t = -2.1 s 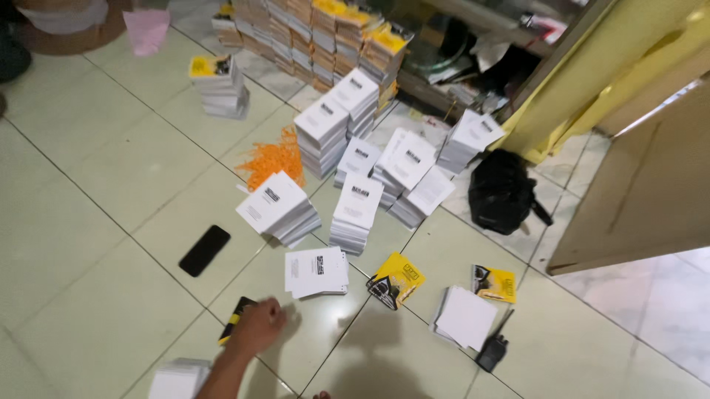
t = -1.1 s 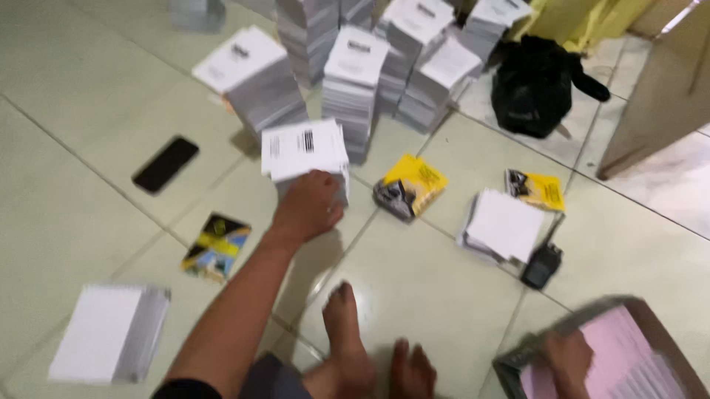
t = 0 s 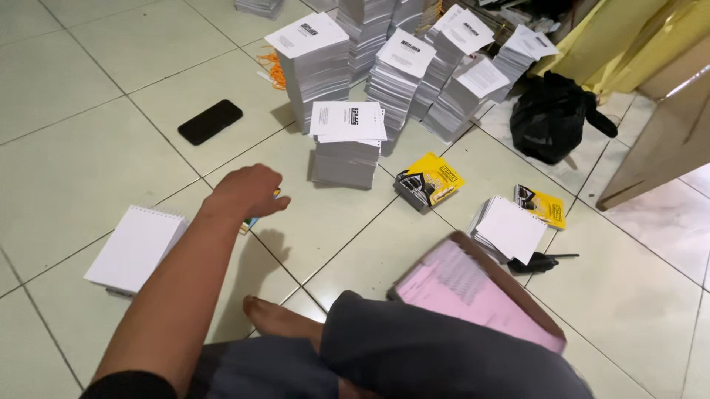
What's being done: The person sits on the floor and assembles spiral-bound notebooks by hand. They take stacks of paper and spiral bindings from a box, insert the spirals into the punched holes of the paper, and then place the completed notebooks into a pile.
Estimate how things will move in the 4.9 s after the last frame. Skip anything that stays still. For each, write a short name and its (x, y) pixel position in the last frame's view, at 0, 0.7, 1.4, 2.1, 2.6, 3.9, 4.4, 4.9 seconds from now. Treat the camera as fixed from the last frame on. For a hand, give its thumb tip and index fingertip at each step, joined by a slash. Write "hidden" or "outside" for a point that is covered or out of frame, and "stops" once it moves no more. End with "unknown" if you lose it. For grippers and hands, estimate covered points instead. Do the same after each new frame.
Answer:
shallow cardboard box lined with pink paper: (477, 301) (374, 247) stops
thick bundle of punched white pages: (347, 121) (347, 121) (347, 121) (352, 121) (356, 117) (333, 171) (324, 171) (297, 151)
left hand: (283, 201)/(267, 199) (320, 224)/(305, 217) (347, 151)/(344, 130) (356, 148)/(353, 119) (366, 137)/(368, 92) (337, 161)/(340, 156) (319, 168)/(330, 155) (310, 151)/(299, 138)
right hand: (244, 304)/(244, 297) (401, 277)/(409, 283) (453, 239)/(449, 239) (438, 257)/(433, 258) (419, 228)/(415, 229) (349, 174)/(341, 165) (341, 165)/(338, 153) (376, 135)/(381, 136)

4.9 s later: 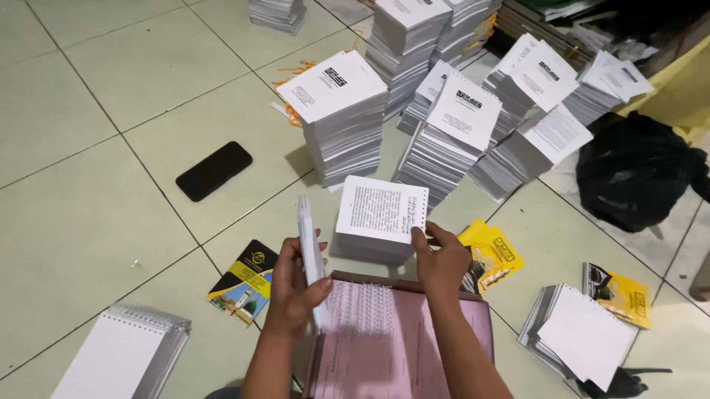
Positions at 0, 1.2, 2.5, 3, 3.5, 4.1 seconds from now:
thick bundle of punched white pages: (312, 262) (351, 265) (295, 258) (297, 260) (300, 262) (305, 263)
left hand: (328, 282)/(315, 247) (361, 323)/(337, 263) (282, 269)/(305, 226) (285, 274)/(304, 227) (295, 277)/(312, 230) (311, 273)/(304, 226)
right hand: (417, 231)/(422, 224) (394, 288)/(380, 276) (414, 234)/(422, 227) (420, 233)/(423, 233) (426, 237)/(415, 238) (400, 233)/(399, 225)

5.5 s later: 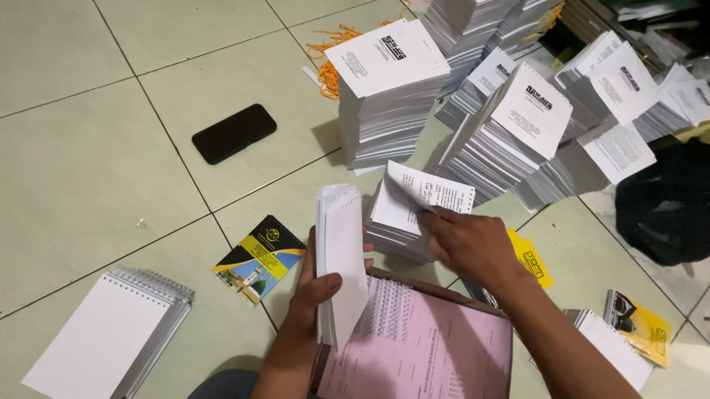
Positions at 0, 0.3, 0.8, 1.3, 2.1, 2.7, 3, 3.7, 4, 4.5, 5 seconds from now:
thick bundle of punched white pages: (341, 266) (343, 267) (342, 267) (343, 268) (343, 267) (342, 269) (341, 267) (374, 268) (431, 292) (451, 391) (456, 390)
thin bundle of punched printed pages: (419, 201) (422, 201) (420, 200) (418, 196) (422, 198) (420, 199) (420, 199) (429, 267) (444, 299) hidden hidden
left hand: (341, 279)/(337, 219) (344, 278)/(339, 225) (343, 280)/(341, 224) (344, 278)/(341, 226) (341, 280)/(342, 223) (341, 283)/(344, 225) (340, 279)/(345, 222) (398, 279)/(382, 223) (452, 300)/(433, 261) outside/(433, 349) (444, 397)/(421, 337)
right hand: (431, 237)/(423, 216) (424, 237)/(424, 230) (413, 244)/(417, 219) (434, 224)/(431, 184) (419, 238)/(425, 229) (429, 229)/(433, 226) (439, 230)/(425, 198) (439, 277)/(434, 278) (451, 319)/(431, 306) outside outside/(459, 393)

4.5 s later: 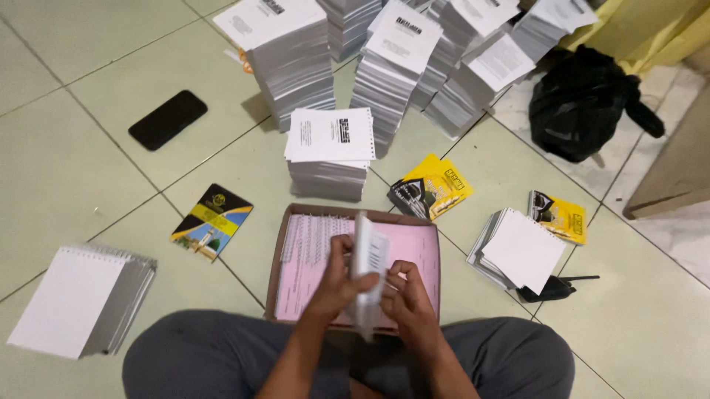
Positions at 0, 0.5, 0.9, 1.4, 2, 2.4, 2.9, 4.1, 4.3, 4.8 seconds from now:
thick bundle of punched white pages: (367, 272) (387, 282) (376, 291) (374, 293) (490, 277) (515, 273) (478, 274) (441, 269) (444, 273) (447, 271)
left hand: (375, 278)/(355, 249) (374, 287)/(351, 247) (369, 307)/(364, 281) (372, 308)/(365, 286) (480, 289)/(472, 275) (504, 277)/(499, 261) (461, 277)/(455, 262) (423, 270)/(423, 251) (440, 282)/(418, 247) (438, 254)/(427, 246)
right hand: (382, 301)/(393, 277) (396, 293)/(393, 286) (384, 318)/(391, 283) (377, 305)/(388, 286) (483, 296)/(495, 284) (508, 293)/(520, 279) (480, 285)/(483, 284) (449, 282)/(455, 268) (447, 285)/(466, 262) (440, 284)/(466, 258)

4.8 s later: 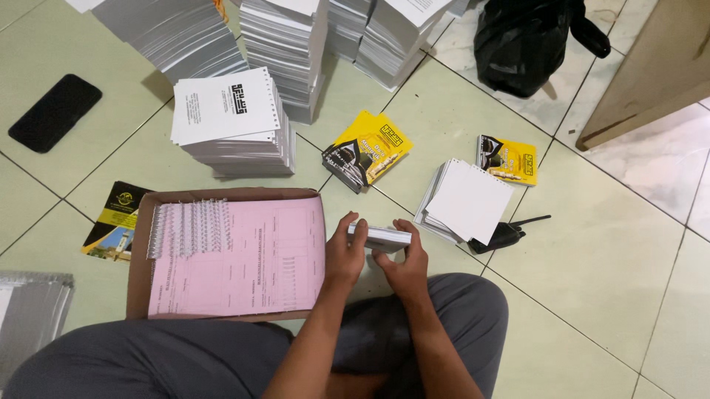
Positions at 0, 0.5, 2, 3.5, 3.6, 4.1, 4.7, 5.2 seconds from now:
thick bundle of punched white pages: (379, 237) (378, 242) (337, 278) (279, 256) (281, 258) (303, 255) (299, 256) (324, 243)
yellow printed notebook cover: (367, 150) (367, 150) (367, 150) (325, 233) (319, 235) (307, 251) (303, 251) (329, 237)
blank white punched cover sheet: (469, 201) (469, 201) (469, 201) (469, 201) (469, 201) (470, 198) (470, 198) (439, 220)
left hand: (363, 222)/(357, 214) (367, 252)/(355, 223) (322, 269)/(334, 257) (279, 238)/(295, 222) (275, 239)/(295, 232) (290, 251)/(293, 239) (286, 252)/(291, 240) (314, 242)/(321, 224)
right hand: (373, 252)/(400, 220) (379, 256)/(398, 220) (356, 260)/(355, 246) (341, 236)/(340, 239) (338, 236)/(338, 243) (486, 202)/(513, 213) (478, 206)/(485, 226) (446, 222)/(452, 233)

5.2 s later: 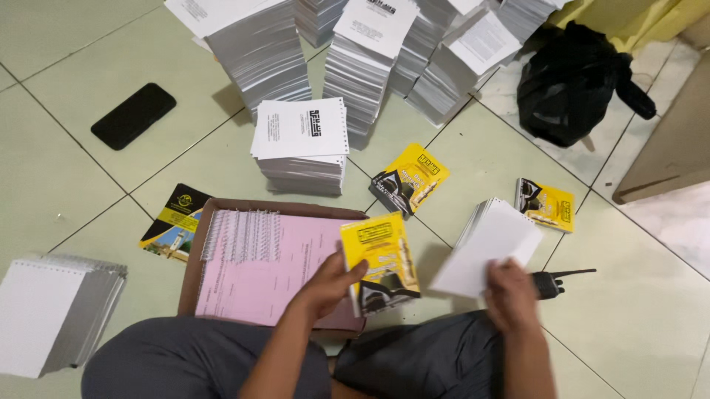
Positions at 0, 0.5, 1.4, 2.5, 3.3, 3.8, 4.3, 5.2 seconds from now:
thick bundle of punched white pages: (377, 268) (427, 259) (416, 269) (425, 290) (424, 284) stops
yellow printed notebook cover: (380, 263) (399, 255) hidden hidden hidden hidden hidden hidden
blank white punched cover sheet: (484, 258) (427, 267) (414, 276) (424, 289) (425, 284) stops
white wire spiral binding: hidden hidden hidden hidden (283, 232) (286, 252) stops
left hand: (370, 266)/(375, 250) (410, 271)/(408, 253) (404, 272)/(383, 238) (395, 278)/(397, 264) (279, 244)/(279, 247) (303, 261)/(283, 251) (300, 264)/(292, 252) (295, 257)/(291, 233)
right hand: (494, 262)/(500, 273) (429, 275)/(434, 259) (421, 283)/(433, 256) (443, 289)/(447, 262) (442, 282)/(441, 260) stops

